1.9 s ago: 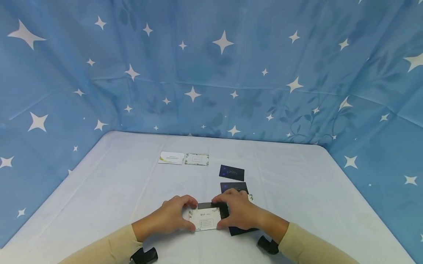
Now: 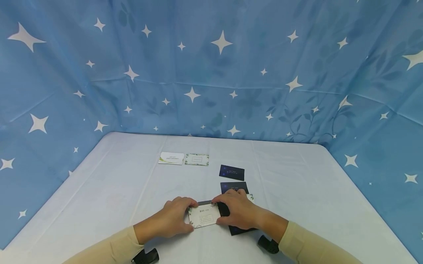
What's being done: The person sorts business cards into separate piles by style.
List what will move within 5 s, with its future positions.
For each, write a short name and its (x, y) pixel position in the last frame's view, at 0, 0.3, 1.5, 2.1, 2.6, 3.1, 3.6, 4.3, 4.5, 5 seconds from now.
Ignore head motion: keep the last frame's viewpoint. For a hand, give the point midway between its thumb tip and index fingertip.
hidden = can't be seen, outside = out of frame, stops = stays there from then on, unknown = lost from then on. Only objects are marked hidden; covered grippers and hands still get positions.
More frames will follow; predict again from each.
white floral business card: (204, 216) (204, 212) (198, 166) (195, 158) stops
white leaf-bordered business card: (251, 197) (251, 197) (251, 197) (251, 197) (251, 197) (251, 197) (251, 197) (251, 197) (251, 197) (230, 197)
dark business card with QR code: (223, 210) (223, 210) (223, 210) (223, 210) (223, 210) (223, 210) (223, 210) (223, 210) (223, 210) (213, 206)
left hand: (199, 220) (198, 214) (192, 165) (191, 157) (190, 156) (190, 157) (191, 157) (204, 169) (212, 180) (224, 203)
right hand: (216, 213) (216, 212) (210, 167) (207, 158) (207, 158) (206, 159) (207, 158) (216, 171) (225, 183) (238, 207)

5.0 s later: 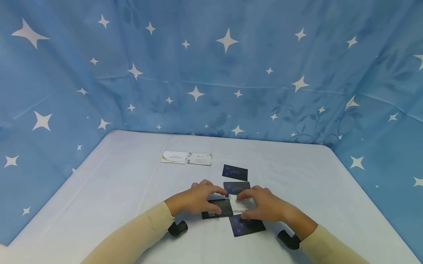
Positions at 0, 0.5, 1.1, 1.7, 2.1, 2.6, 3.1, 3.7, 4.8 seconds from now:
white leaf-bordered business card: (239, 205) (237, 196) (236, 194) (235, 194) (235, 195) (234, 194) (232, 189) (217, 175) (197, 156)
left hand: (227, 204) (225, 208) (225, 200) (226, 198) (227, 198) (228, 197) (224, 190) (210, 175) (194, 157)
right hand: (241, 208) (238, 200) (244, 194) (244, 193) (243, 194) (242, 193) (240, 189) (229, 177) (209, 157)

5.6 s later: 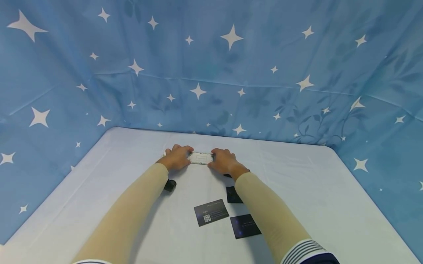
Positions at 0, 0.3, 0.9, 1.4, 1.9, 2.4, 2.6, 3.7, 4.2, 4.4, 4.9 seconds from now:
dark blue business card: (238, 173) (238, 173) (238, 173) (238, 173) (239, 173) (236, 171) (233, 165) (227, 160) stops
dark blue business card: (233, 195) (233, 195) (233, 195) (233, 195) (233, 195) (233, 195) (233, 195) (233, 195) (233, 195) (233, 195) (244, 196)
left hand: (195, 156) (196, 155) (218, 164) (231, 169) (230, 169) (229, 169) (226, 164) (222, 159) (228, 168) (231, 183) (233, 194)
right hand: (213, 158) (215, 157) (231, 166) (252, 173) (251, 175) (249, 170) (246, 165) (241, 161) (246, 169) (250, 181) (252, 195)

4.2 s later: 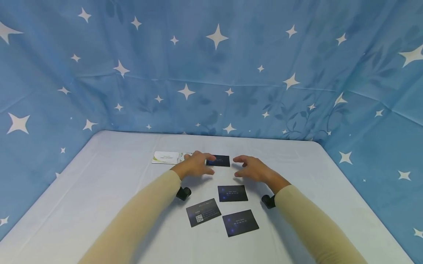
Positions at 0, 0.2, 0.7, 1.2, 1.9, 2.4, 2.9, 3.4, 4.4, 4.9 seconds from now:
dark blue business card: (233, 193) (233, 193) (232, 193) (230, 188) (219, 160) stops
left hand: (218, 167) (222, 182) (224, 192) (225, 189) (215, 160) (215, 159) (214, 159) (214, 162) (202, 212) (200, 210)
right hand: (237, 167) (240, 179) (243, 193) (241, 188) (230, 161) (228, 160) (228, 160) (226, 164) (215, 205) (215, 207)

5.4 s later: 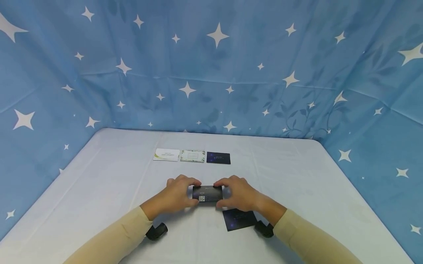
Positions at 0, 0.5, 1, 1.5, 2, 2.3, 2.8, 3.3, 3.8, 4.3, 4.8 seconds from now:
dark business card with QR code: (208, 194) (218, 166) (219, 159) stops
dark blue business card: (239, 219) (239, 219) (239, 219) (239, 219) (239, 219) (239, 219) (239, 219) (240, 218) (236, 205) stops
left hand: (203, 194) (215, 167) (218, 158) (216, 157) (216, 158) (216, 158) (226, 172) (224, 191) (225, 197) (229, 203) (230, 205)
right hand: (217, 195) (228, 168) (228, 159) (229, 157) (229, 157) (229, 157) (235, 175) (238, 212) (236, 206) (245, 207) (247, 206)

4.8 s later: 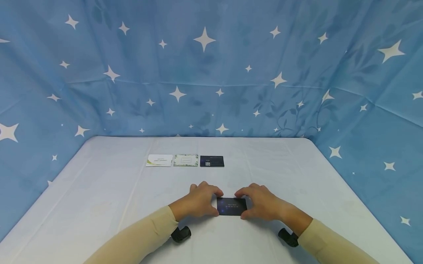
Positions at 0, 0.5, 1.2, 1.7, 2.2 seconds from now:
dark blue business card: (231, 206) (227, 197) (214, 162) stops
left hand: (224, 207) (222, 198) (211, 163) (207, 159) (207, 160)
right hand: (241, 207) (237, 197) (226, 162) (221, 159) (222, 160)

